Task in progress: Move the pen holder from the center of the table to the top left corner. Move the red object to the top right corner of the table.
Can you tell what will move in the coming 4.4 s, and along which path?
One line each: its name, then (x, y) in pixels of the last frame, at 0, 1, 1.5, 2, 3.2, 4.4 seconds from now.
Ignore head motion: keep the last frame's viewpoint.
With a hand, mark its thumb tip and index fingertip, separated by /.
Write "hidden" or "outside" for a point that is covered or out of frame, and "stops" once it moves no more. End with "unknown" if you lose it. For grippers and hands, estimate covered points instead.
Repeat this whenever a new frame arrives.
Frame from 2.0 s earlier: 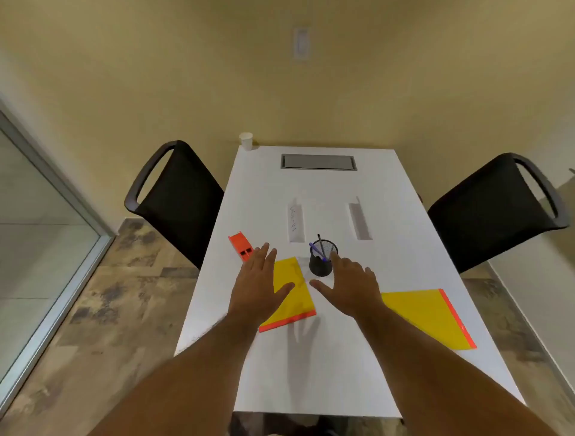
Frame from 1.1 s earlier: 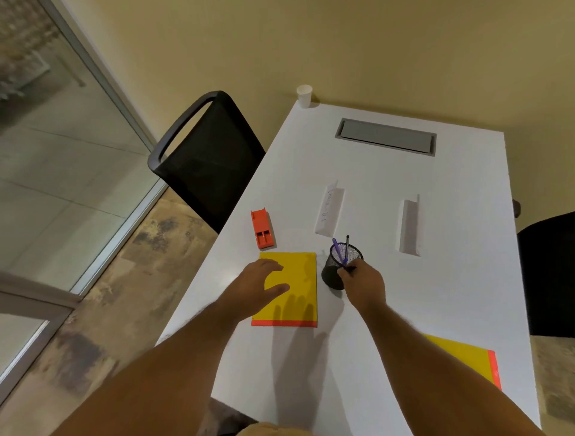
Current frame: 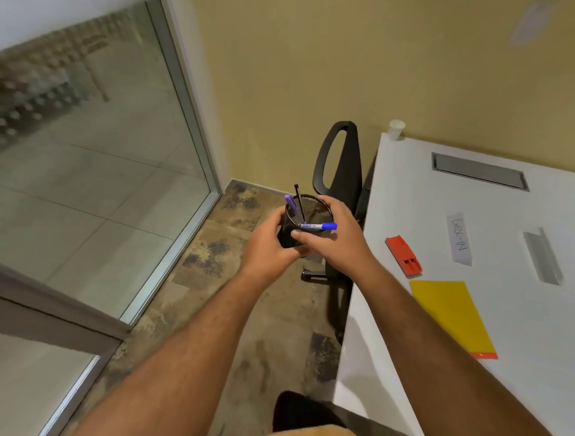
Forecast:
black mesh pen holder with pens: (305, 221) (350, 105) (376, 97) (410, 113) (427, 137) (426, 139)
left hand: (312, 249)/(299, 210) (346, 112)/(349, 94) (364, 89)/(369, 83) (393, 101)/(402, 96) (417, 123)/(426, 117) (400, 165)/(410, 168)
right hand: (293, 234)/(313, 196) (336, 94)/(354, 80) (365, 77)/(383, 81) (404, 90)/(423, 100) (419, 125)/(444, 131) (389, 191)/(407, 204)

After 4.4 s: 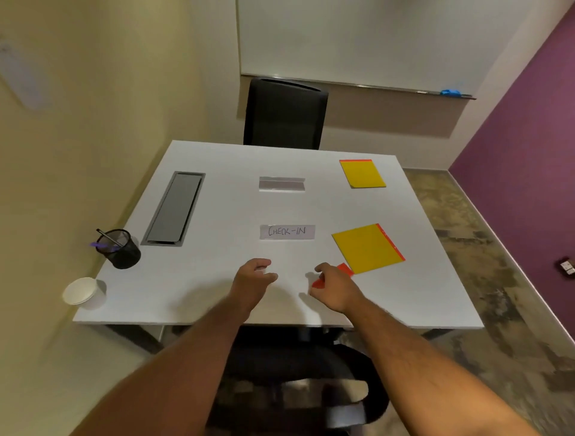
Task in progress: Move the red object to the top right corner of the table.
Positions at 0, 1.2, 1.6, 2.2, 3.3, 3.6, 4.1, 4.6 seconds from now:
red plastic eraser: (332, 276) (355, 273) (421, 255) (471, 185) (393, 106) (382, 97) (340, 84) (300, 72)
left hand: (274, 277)/(270, 265) (374, 270)/(364, 267) (463, 250)/(451, 253) (511, 172)/(487, 174) (399, 100)/(398, 98) (389, 97)/(388, 94) (345, 84)/(345, 80) (303, 79)/(303, 76)
right hand: (310, 291)/(317, 271) (389, 276)/(382, 261) (466, 263)/(457, 246) (517, 185)/(505, 170) (416, 95)/(410, 92) (397, 87)/(390, 84) (347, 74)/(340, 71) (304, 67)/(294, 61)

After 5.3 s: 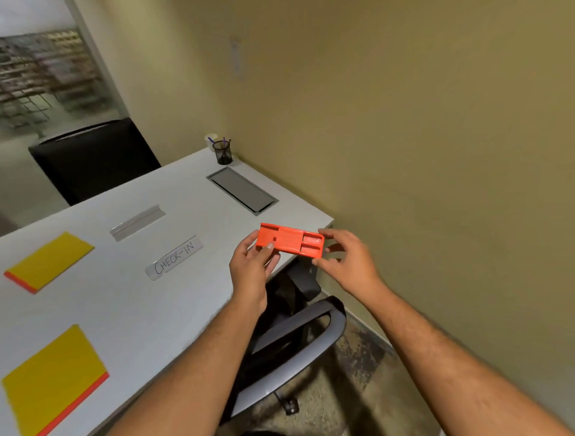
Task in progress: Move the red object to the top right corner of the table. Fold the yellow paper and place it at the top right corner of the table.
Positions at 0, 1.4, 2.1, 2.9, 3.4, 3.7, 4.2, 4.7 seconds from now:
red plastic eraser: (290, 240) (313, 209) (311, 206) stops
yellow notebook with red spine: (54, 379) (54, 379) (54, 379) (54, 379) (54, 379) (54, 379) (55, 383) (13, 387)
left hand: (270, 245)/(260, 231) (296, 222)/(298, 216) (288, 226)/(290, 217) (135, 324)/(128, 322) outside outside outside outside
right hand: (316, 262)/(318, 234) (319, 210)/(322, 211) (308, 211)/(317, 208) (141, 298)/(153, 290) (41, 398)/(67, 380) (31, 389)/(66, 365) (54, 374)/(85, 353) (14, 391)/(26, 380)

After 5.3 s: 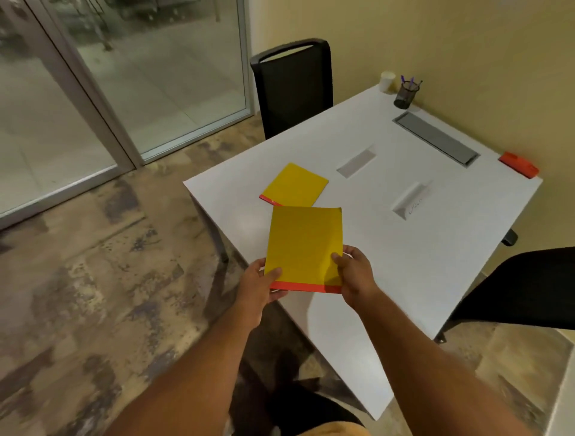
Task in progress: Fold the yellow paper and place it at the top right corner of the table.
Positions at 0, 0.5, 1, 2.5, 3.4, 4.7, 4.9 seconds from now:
yellow notebook with red spine: (305, 249) (299, 218) (343, 199) (334, 232) (298, 200) (422, 271) (471, 318)
left hand: (279, 271)/(273, 262) (266, 202)/(268, 196) (307, 183)/(310, 178) (307, 204)/(310, 201) (270, 192)/(270, 194) (390, 259)/(406, 248) (437, 292)/(462, 284)
right hand: (334, 259)/(335, 252) (335, 199)/(337, 199) (373, 216)/(375, 218) (372, 218)/(374, 212) (306, 202)/(315, 206) (489, 299)/(499, 298) (574, 351)/(562, 345)

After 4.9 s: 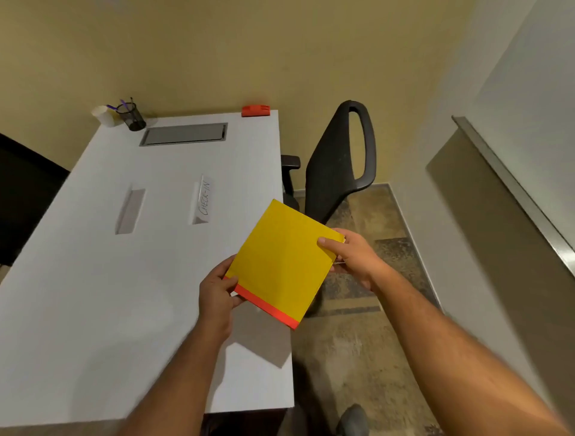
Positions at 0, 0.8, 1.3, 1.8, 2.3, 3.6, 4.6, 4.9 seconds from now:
yellow notebook with red spine: (285, 263) (368, 166) (350, 105) (311, 94) (274, 104) (193, 113) (198, 128) (195, 125)
left hand: (236, 279)/(242, 258) (348, 171)/(337, 160) (329, 99)/(320, 97) (323, 84)/(315, 84) (294, 93)/(287, 90) (220, 111)/(212, 118) (229, 133)/(229, 132) (229, 126)/(232, 128)
right hand: (324, 239)/(322, 238) (411, 180)/(410, 175) (398, 92)/(391, 92) (348, 74)/(346, 73) (312, 67)/(305, 68) (216, 100)/(212, 103) (217, 119)/(218, 122) (220, 118)/(221, 123)

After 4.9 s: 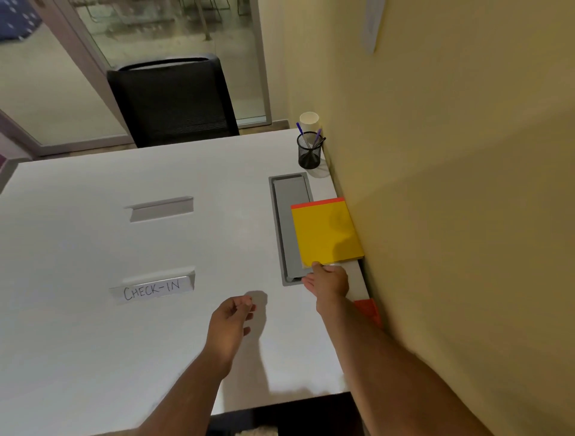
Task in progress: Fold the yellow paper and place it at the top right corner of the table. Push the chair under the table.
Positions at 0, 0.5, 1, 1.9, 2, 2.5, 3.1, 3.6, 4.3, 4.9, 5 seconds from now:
left hand: (247, 300)/(253, 304) (202, 332)/(210, 327) (43, 430)/(52, 415) outside outside outside outside outside outside (26, 64)/(40, 60) (45, 60)/(58, 56)
right hand: (313, 268)/(314, 271) (249, 291)/(254, 293) (114, 384)/(127, 378) outside outside outside outside outside outside (31, 80)/(57, 87) (42, 72)/(66, 79)

